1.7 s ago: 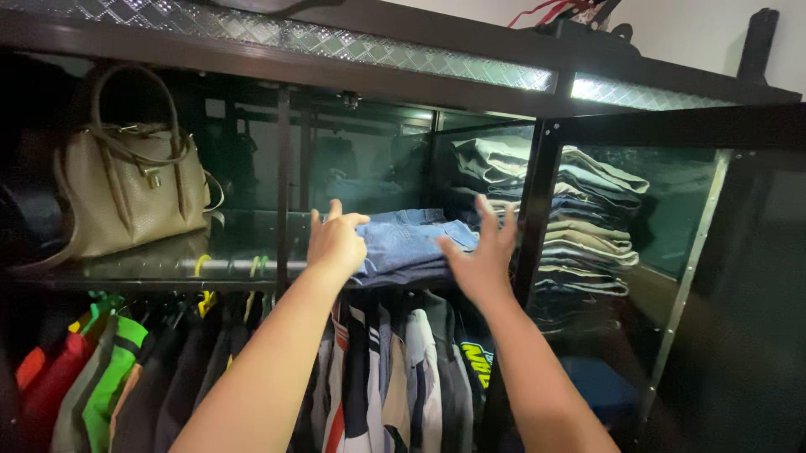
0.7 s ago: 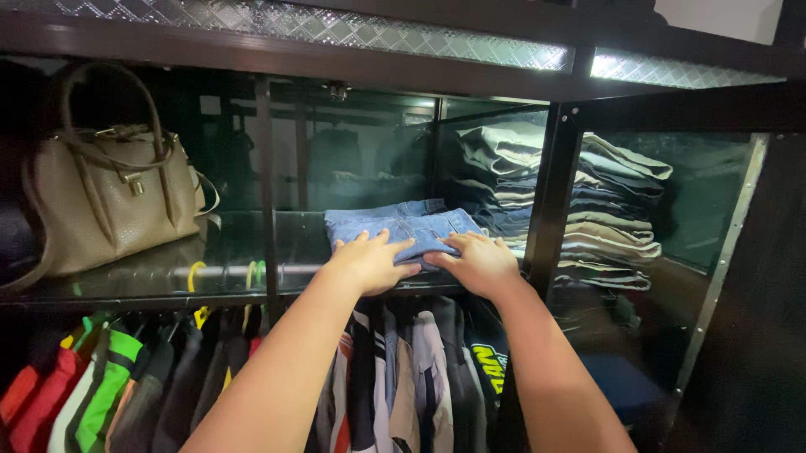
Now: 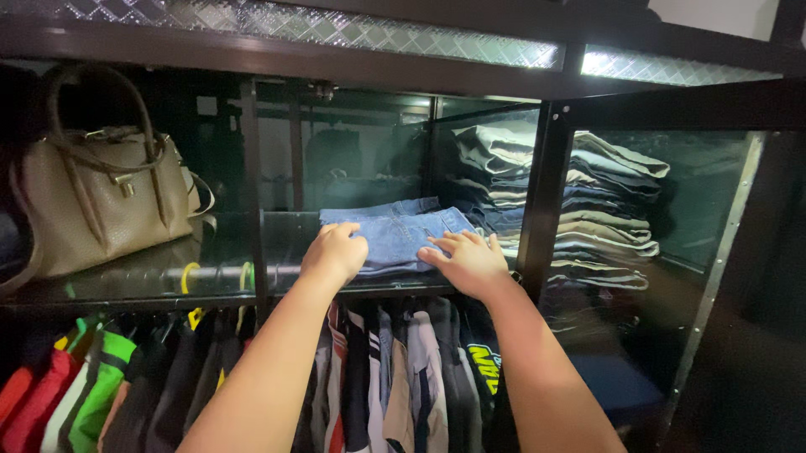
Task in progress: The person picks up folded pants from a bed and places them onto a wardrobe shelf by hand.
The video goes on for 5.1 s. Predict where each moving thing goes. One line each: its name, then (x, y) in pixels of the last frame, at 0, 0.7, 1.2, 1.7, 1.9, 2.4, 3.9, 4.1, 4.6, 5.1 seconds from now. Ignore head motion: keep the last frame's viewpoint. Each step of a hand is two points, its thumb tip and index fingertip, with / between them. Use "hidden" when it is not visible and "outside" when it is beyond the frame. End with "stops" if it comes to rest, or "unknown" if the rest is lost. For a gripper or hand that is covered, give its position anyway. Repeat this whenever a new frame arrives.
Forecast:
left hand: (359, 237)/(357, 225) (405, 262)/(404, 238) (399, 266)/(400, 244) (407, 260)/(405, 245) (410, 252)/(406, 240) (397, 307)/(382, 261) outside/(328, 404) outside unknown
right hand: (422, 256)/(431, 239) (424, 251)/(427, 239) (419, 266)/(423, 242) (421, 254)/(420, 240) (431, 246)/(432, 243) (428, 274)/(443, 249) (456, 427)/(460, 367) outside/(422, 397) outside unknown

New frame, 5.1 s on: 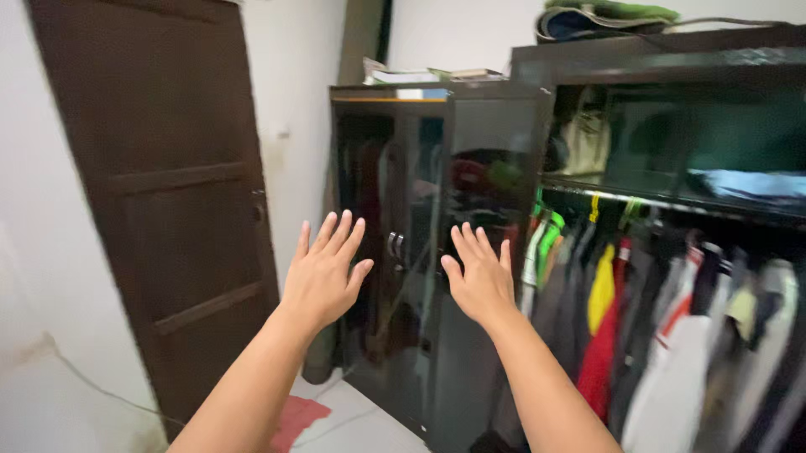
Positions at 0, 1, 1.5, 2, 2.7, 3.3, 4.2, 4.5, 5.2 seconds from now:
left hand: (368, 264)/(360, 221) (98, 282)/(62, 233) outside unknown
right hand: (446, 258)/(456, 227) (220, 234)/(218, 194) outside outside unknown

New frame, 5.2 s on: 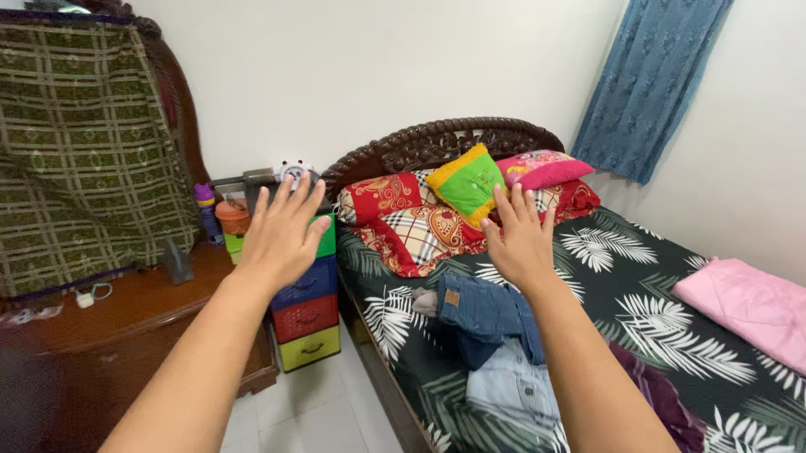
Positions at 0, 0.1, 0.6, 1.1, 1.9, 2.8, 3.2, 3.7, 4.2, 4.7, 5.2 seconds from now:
dark blue jeans with brown leather patch: (479, 306) (479, 306) (479, 306) (479, 306) (479, 306) (479, 306) (479, 306) (479, 306) (457, 299) (454, 303) (455, 294)
left hand: (325, 220)/(318, 181) (343, 208)/(337, 171) (396, 184)/(393, 158) (401, 155)/(401, 132) (411, 182)/(418, 176) (426, 268)/(430, 268) (424, 298)/(424, 299) (420, 305)/(422, 312) (425, 307)/(426, 317) (418, 314)/(419, 319) (425, 308)/(429, 311)
right hand: (485, 224)/(500, 186) (489, 212)/(503, 176) (500, 190)/(512, 163) (497, 169)/(510, 146) (487, 206)/(505, 193) (499, 305)/(516, 300) (481, 319)/(497, 312) (445, 307)/(460, 300) (418, 305)/(445, 299) (451, 300)/(452, 306) (423, 298)/(446, 287)

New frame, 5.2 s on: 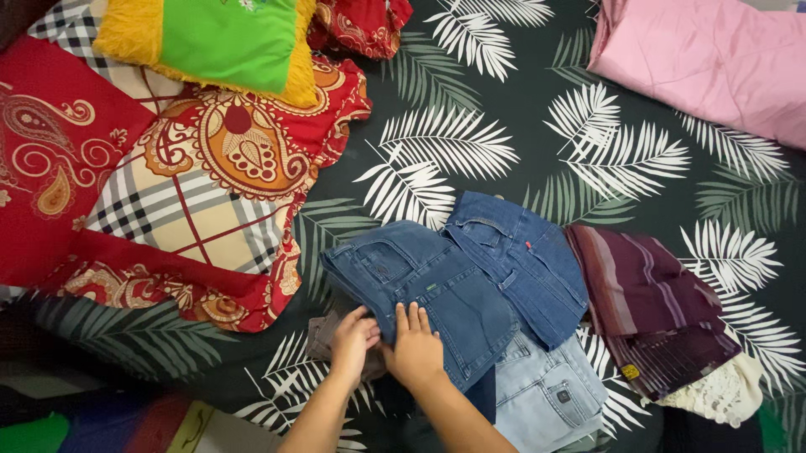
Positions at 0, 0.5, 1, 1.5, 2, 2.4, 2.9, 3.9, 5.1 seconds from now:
dark blue jeans with brown leather patch: (426, 302) (423, 295) (416, 288) (518, 274) (515, 324) (504, 319) (497, 313) (494, 313) (523, 320)
left hand: (364, 322)/(368, 310) (389, 323)/(358, 312) (404, 308)/(390, 284) (432, 246)/(431, 227) (411, 283)/(410, 259) (438, 319)/(438, 288) (445, 322)/(447, 290) (474, 329)/(476, 294) (417, 286)/(404, 282)
right hand: (374, 347)/(403, 301) (407, 313)/(423, 301) (424, 295)/(442, 282) (605, 277)/(594, 269) (625, 378)/(649, 373) (553, 385)/(573, 381) (563, 381)/(573, 394) (558, 379)/(571, 391) (499, 322)/(525, 305)

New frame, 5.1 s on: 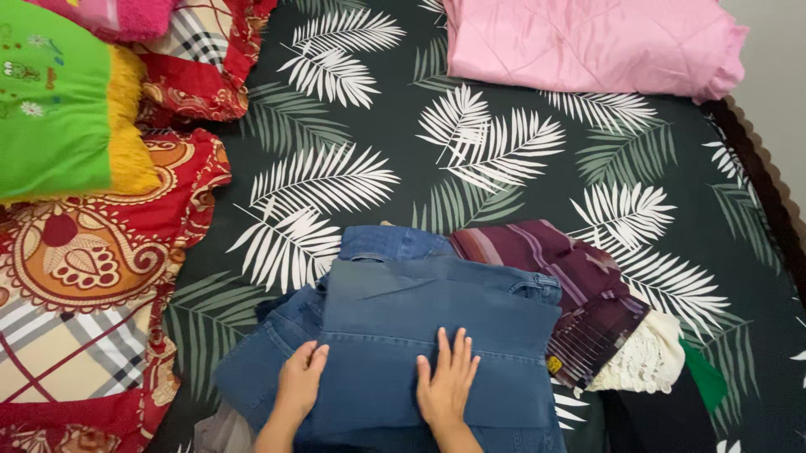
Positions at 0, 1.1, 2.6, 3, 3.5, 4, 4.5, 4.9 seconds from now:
dark blue jeans with brown leather patch: (436, 352) (438, 348) (457, 358) (449, 358) (459, 365) (449, 358) (493, 371) (508, 364)
left hand: (326, 346)/(318, 343) (373, 351)/(356, 314) (401, 387)/(393, 328) (410, 360)/(412, 344) (423, 370)/(399, 333) (421, 370)/(395, 344) (447, 394)/(434, 356) (425, 389)/(421, 359)
right hand: (422, 358)/(445, 330) (378, 303)/(397, 273) (447, 353)/(425, 333) (475, 374)/(482, 353) (518, 381)/(521, 365) (498, 379)/(519, 378) (436, 367)/(487, 350) (501, 365)/(523, 356)

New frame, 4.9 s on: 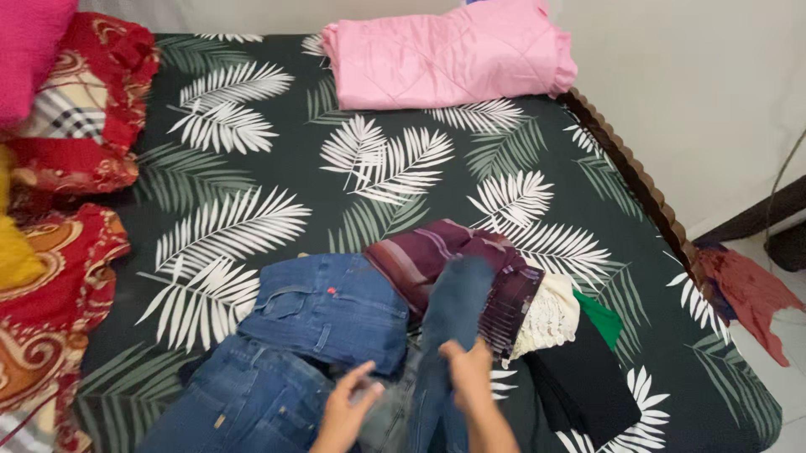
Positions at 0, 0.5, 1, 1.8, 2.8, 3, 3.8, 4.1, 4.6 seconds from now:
dark blue jeans with brown leather patch: (451, 346) (373, 290) (356, 334) (357, 342) (592, 399) outside hidden hidden hidden
left hand: (383, 393)/(375, 368) (329, 388)/(340, 372) (320, 382)/(330, 393) (335, 387)/(329, 387) (521, 402)/(510, 366) outside/(635, 414) unknown
right hand: (443, 348)/(464, 336) (413, 350)/(409, 331) (444, 363)/(430, 368) (417, 377)/(424, 375) outside outside unknown

